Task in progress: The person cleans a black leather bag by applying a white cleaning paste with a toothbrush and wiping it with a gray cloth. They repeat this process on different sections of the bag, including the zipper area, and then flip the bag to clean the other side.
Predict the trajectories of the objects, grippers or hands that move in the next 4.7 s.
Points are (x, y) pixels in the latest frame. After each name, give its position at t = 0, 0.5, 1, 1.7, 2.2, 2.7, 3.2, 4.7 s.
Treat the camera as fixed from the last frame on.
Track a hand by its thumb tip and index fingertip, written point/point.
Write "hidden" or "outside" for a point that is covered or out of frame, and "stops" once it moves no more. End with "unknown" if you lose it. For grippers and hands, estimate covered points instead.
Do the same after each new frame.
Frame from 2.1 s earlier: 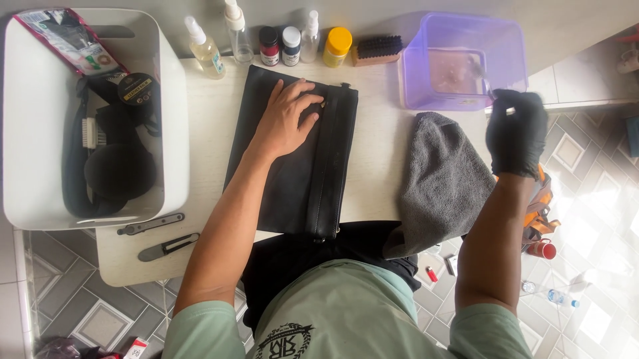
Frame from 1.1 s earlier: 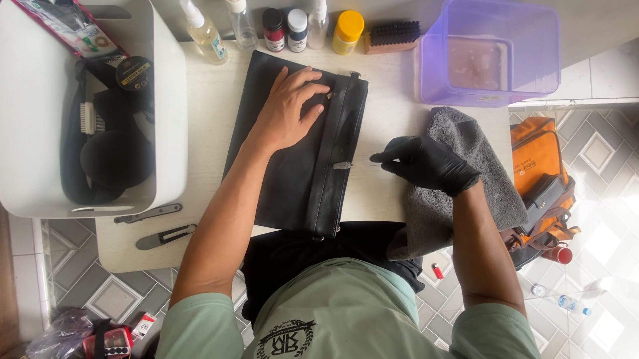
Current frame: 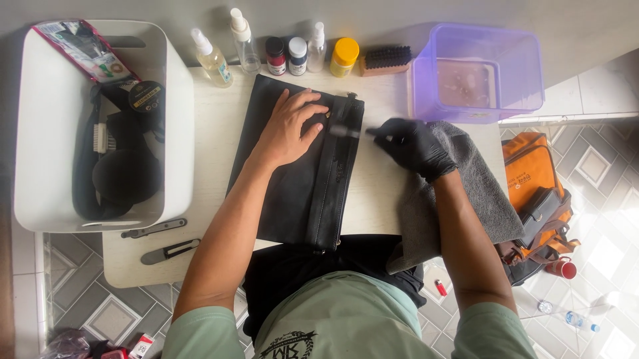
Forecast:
clear-handled toothbrush: (359, 135) (365, 116) (365, 103) (357, 118) (364, 107) (371, 131) (369, 117) (353, 138)
right hand: (379, 136)/(372, 128) (377, 127)/(372, 124) (376, 113)/(377, 118) (372, 124)/(365, 120) (379, 114)/(371, 104) (389, 135)/(378, 122) (382, 131)/(374, 120) (371, 150)/(364, 141)

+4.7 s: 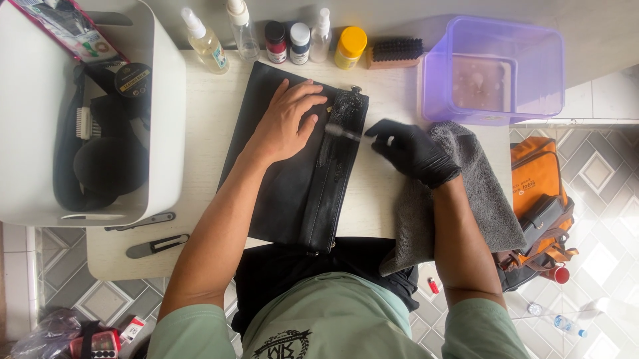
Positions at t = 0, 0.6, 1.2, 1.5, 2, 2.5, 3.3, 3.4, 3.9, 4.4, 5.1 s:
clear-handled toothbrush: (355, 137) (362, 140) (368, 134) (377, 123) (383, 118) (383, 106) (359, 116) (368, 106) (376, 111) (352, 152) (358, 130)
right hand: (374, 150)/(368, 140) (379, 152)/(372, 143) (384, 145)/(378, 133) (392, 135)/(386, 126) (397, 134)/(391, 125) (395, 121)/(392, 109) (377, 125)/(370, 111) (381, 120)/(376, 107) (389, 128)/(382, 117) (372, 154)/(365, 143) (377, 146)/(369, 133)

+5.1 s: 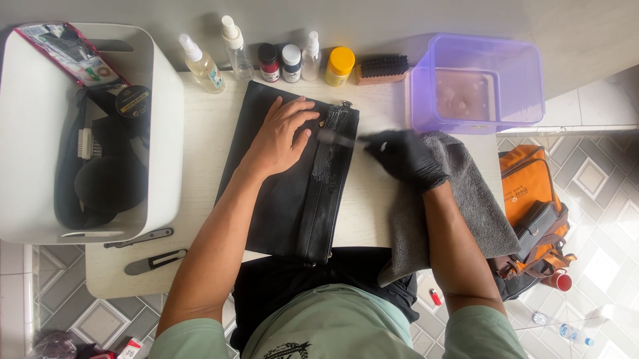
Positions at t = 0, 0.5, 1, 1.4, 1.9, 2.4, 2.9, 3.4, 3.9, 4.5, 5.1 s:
clear-handled toothbrush: (349, 142) (360, 156) (372, 133) (369, 140) (373, 128) (371, 119) (373, 114) (367, 115) (360, 115) (348, 149) (341, 179)
right hand: (368, 156)/(360, 145) (379, 156)/(372, 146) (387, 148)/(380, 140) (384, 150)/(378, 141) (389, 139)/(381, 133) (384, 131)/(379, 121) (384, 126)/(379, 115) (379, 128)/(374, 115) (372, 130)/(366, 116) (367, 155)/(361, 143) (357, 175)/(352, 166)

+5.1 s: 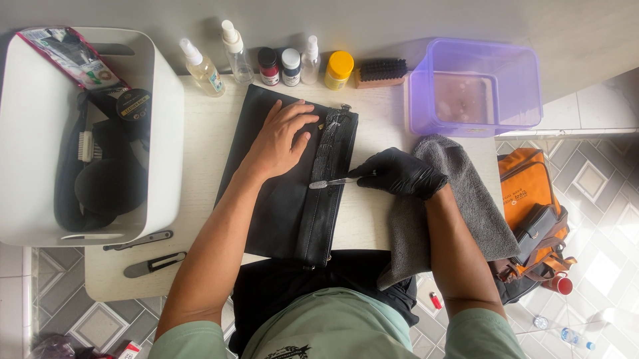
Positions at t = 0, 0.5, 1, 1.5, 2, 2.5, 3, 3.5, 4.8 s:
clear-handled toothbrush: (340, 182) (348, 176) (362, 142) (364, 138) (359, 128) (369, 118) stops
right hand: (356, 178)/(351, 169) (367, 175)/(359, 165) (376, 157)/(371, 147) (383, 150)/(375, 137) (376, 138)/(371, 123) (380, 132)/(377, 118) (381, 132)/(376, 118) (389, 133)/(385, 122) (384, 131)/(380, 118)

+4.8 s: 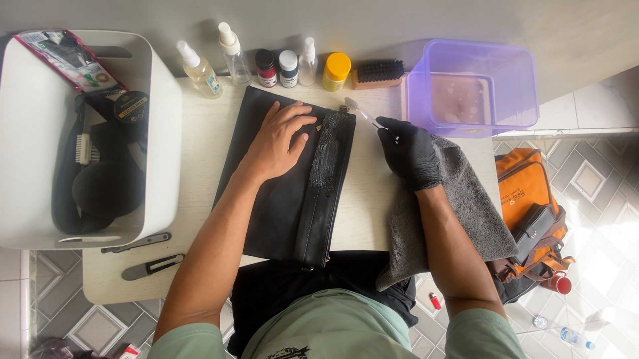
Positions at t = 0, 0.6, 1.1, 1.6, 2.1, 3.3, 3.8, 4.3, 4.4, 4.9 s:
clear-handled toothbrush: (370, 120) (372, 118) (370, 121) (359, 124) (345, 141) (364, 137) (372, 130) (369, 124) (364, 131) (356, 124)
right hand: (381, 132)/(377, 119) (382, 130)/(379, 117) (382, 133)/(378, 120) (375, 135)/(368, 122) (365, 148)/(356, 136) (382, 148)/(377, 138) (385, 143)/(380, 133) (382, 137)/(377, 128) (380, 139)/(376, 130) (368, 138)/(364, 127)

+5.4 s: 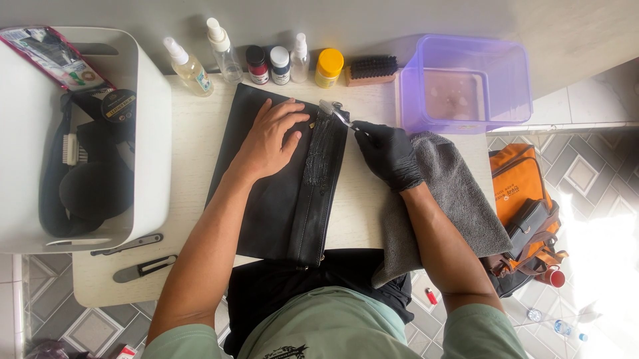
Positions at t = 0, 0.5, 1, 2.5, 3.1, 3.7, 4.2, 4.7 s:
clear-handled toothbrush: (344, 121) (349, 122) (343, 149) (334, 166) (345, 181) (344, 165) (352, 159) (348, 158)
right hand: (360, 132)/(355, 122) (361, 136)/(355, 126) (358, 157)/(354, 146) (350, 174)/(349, 165) (362, 180)/(360, 173) (360, 174)/(357, 165) (366, 166)/(364, 157) (367, 159)/(363, 152)

